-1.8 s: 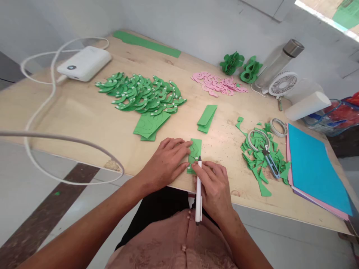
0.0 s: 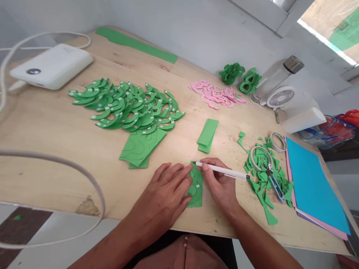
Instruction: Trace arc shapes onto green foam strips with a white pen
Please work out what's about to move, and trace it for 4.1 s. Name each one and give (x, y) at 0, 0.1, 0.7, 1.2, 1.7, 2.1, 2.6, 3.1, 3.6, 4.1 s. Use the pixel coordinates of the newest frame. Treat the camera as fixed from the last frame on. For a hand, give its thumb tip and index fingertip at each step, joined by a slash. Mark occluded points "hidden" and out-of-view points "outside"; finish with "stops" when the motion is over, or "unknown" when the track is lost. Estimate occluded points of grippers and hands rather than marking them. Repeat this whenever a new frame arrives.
white pen: (221, 170) (221, 170) (218, 171) (220, 171) (219, 173) (221, 176) (222, 181) (225, 187) (227, 191) (228, 198)
right hand: (203, 165)/(199, 166) (203, 165)/(199, 166) (200, 166)/(196, 165) (202, 165)/(198, 166) (202, 167)/(197, 167) (204, 169)/(197, 169) (206, 174)/(201, 172) (207, 178)/(202, 177) (209, 182)/(205, 181) (212, 188)/(206, 186)

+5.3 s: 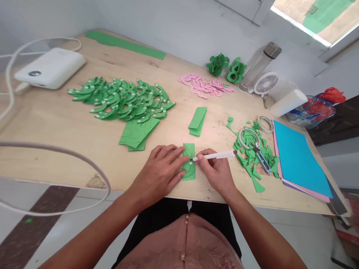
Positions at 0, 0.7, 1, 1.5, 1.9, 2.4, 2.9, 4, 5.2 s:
white pen: (214, 156) (217, 164) (218, 170) (226, 176) (214, 189) (210, 190) (211, 193) (220, 187) (218, 178)
right hand: (198, 157)/(196, 161) (200, 162)/(197, 166) (202, 165)/(198, 168) (207, 169)/(203, 171) (195, 184)/(190, 184) (193, 183)/(187, 183) (194, 184)/(188, 184) (204, 177)/(198, 179) (203, 169)/(198, 171)

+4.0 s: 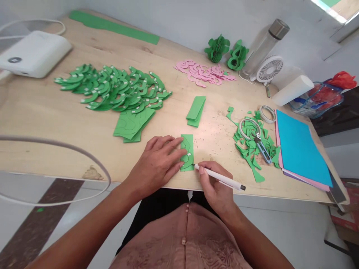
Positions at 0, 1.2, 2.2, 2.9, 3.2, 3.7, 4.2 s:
white pen: (219, 177) (216, 169) (205, 191) (219, 170) (217, 168) (217, 170) (228, 174)
right hand: (202, 168)/(196, 170) (201, 159)/(196, 162) (196, 172)/(189, 163) (205, 159)/(199, 158) (203, 159)/(197, 158) (203, 161)/(197, 160) (210, 164)/(204, 162)

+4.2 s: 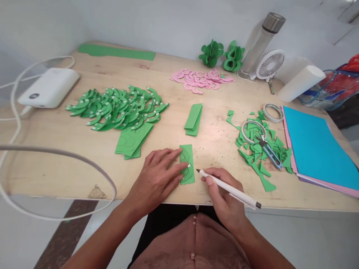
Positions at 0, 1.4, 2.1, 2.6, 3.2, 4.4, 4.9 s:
white pen: (229, 188) (208, 154) (199, 184) (214, 152) (211, 147) (193, 190) (192, 189)
green arc template with white tips: (187, 173) (187, 173) (185, 168) (186, 169) (185, 169) (185, 162) (184, 161)
right hand: (209, 178)/(202, 175) (189, 149)/(184, 146) (189, 170)/(182, 158) (197, 146)/(188, 140) (191, 141)/(181, 138) (185, 175)/(177, 164) (185, 174)/(177, 164)

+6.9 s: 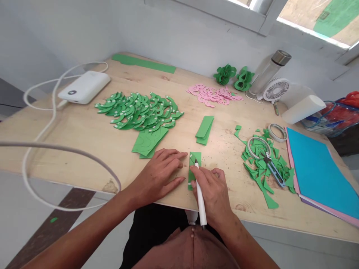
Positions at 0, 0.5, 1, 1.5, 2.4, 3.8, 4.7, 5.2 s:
white pen: (200, 194) (200, 194) (200, 194) (200, 194) (200, 193) (216, 162) (211, 165) (211, 168)
left hand: (181, 176)/(181, 172) (187, 181)/(192, 158) (187, 180)/(192, 158) (186, 179)/(192, 159) (189, 180)/(191, 158) (186, 179)/(191, 159) stops
right hand: (195, 179)/(189, 170) (195, 179)/(188, 170) (195, 179)/(188, 169) (195, 179)/(188, 169) (195, 179)/(188, 169) (198, 159)/(195, 160) (196, 159)/(191, 160) (196, 160)/(191, 161)

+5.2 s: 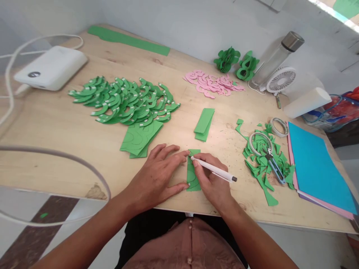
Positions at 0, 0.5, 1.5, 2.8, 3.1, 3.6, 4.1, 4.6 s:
white pen: (213, 169) (215, 171) (219, 176) (219, 173) (217, 173) (217, 174) (219, 174) (221, 174)
right hand: (196, 161)/(191, 161) (198, 163)/(192, 164) (200, 168)/(195, 167) (197, 169)/(194, 168) (197, 167)/(193, 169) (197, 167)/(193, 169) (199, 169)/(195, 169) (201, 168)/(197, 168)

